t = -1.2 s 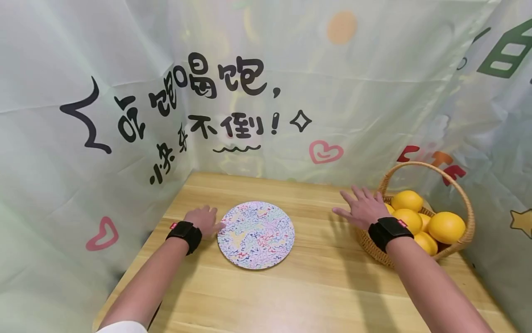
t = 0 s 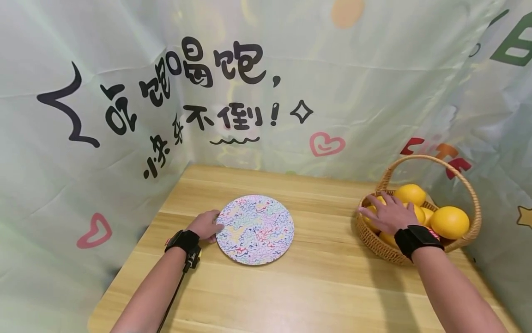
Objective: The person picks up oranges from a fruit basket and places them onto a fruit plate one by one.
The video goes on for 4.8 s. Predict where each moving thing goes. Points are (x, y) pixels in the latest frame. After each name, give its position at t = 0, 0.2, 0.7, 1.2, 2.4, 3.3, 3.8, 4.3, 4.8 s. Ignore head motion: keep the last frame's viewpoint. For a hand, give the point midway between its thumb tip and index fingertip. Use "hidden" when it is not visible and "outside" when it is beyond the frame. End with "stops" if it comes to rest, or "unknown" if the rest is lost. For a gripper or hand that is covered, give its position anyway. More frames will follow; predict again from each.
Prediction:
round orange: (413, 216) (411, 215) (406, 212) (401, 210) (396, 208) (315, 210) (285, 225) (279, 227) (278, 228)
right hand: (368, 205) (378, 204) (391, 207) (399, 207) (392, 202) (312, 213) (280, 230) (273, 230) (271, 233)

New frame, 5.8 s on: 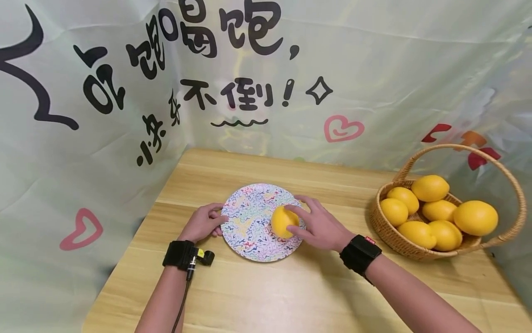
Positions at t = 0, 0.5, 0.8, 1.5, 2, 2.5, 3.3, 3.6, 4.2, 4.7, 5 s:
small orange: (402, 200) (402, 200) (402, 200) (402, 200) (402, 200) (403, 200) (392, 194) (377, 190) (350, 191) (328, 189) (312, 190)
right hand: (291, 221) (320, 206) (349, 199) (393, 206) (394, 207) (393, 209) (395, 193) (379, 190) (353, 193) (329, 191) (313, 192)

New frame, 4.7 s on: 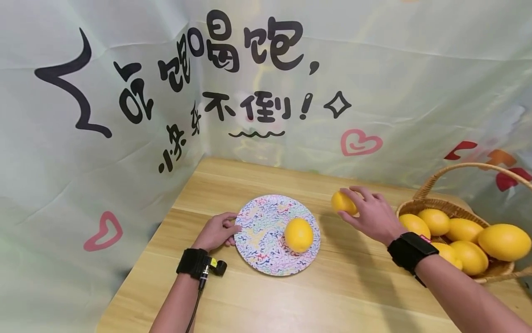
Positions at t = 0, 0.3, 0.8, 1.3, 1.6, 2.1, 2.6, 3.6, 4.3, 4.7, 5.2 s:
small orange: (344, 203) (328, 202) (308, 205) (304, 207) stops
right hand: (345, 204) (329, 204) (308, 206) (304, 206) (303, 205) (316, 204) (338, 208) (395, 220) (407, 217) (414, 227) (408, 224)

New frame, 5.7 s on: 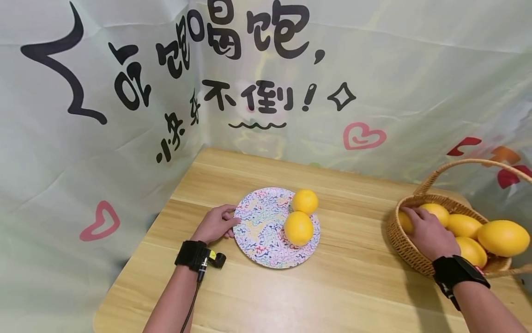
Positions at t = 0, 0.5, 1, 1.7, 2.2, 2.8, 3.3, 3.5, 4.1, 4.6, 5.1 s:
plump orange: (409, 221) (409, 220) (412, 217) (405, 205) (372, 209) (341, 223) (305, 239) (292, 245) (282, 249) (279, 247) (263, 239)
right hand: (409, 221) (408, 219) (413, 216) (404, 203) (372, 210) (343, 224) (306, 242) (293, 249) (279, 252) (276, 249) (273, 244)

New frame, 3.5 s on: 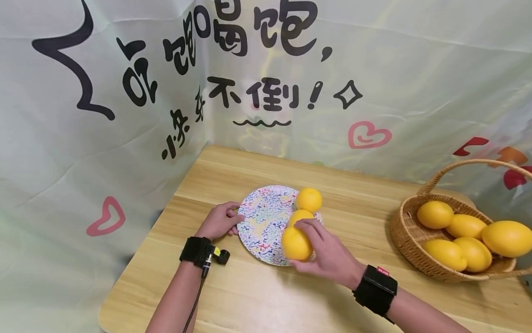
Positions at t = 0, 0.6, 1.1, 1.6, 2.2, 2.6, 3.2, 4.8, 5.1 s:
plump orange: (297, 243) (286, 247) (282, 245) (267, 237) stops
right hand: (297, 247) (284, 250) (280, 247) (278, 242) (294, 241) (316, 235) (350, 229) (433, 225) (431, 231)

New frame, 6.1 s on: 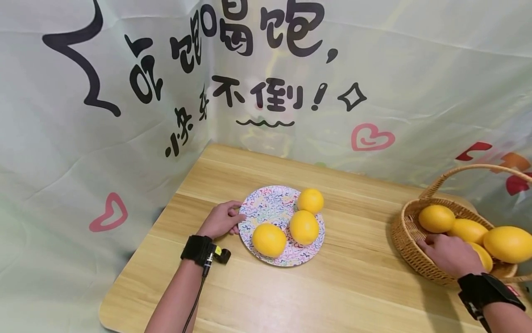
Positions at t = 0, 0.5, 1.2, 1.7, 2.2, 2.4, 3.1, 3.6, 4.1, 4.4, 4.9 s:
oval orange: (442, 254) (443, 254) (443, 252) (445, 250) (442, 244) (434, 237) (383, 217) (332, 209) (303, 207) (290, 205) (271, 208)
right hand: (428, 247) (429, 246) (428, 246) (433, 246) (431, 240) (423, 235) (378, 214) (331, 205) (304, 205) (288, 203) (269, 207)

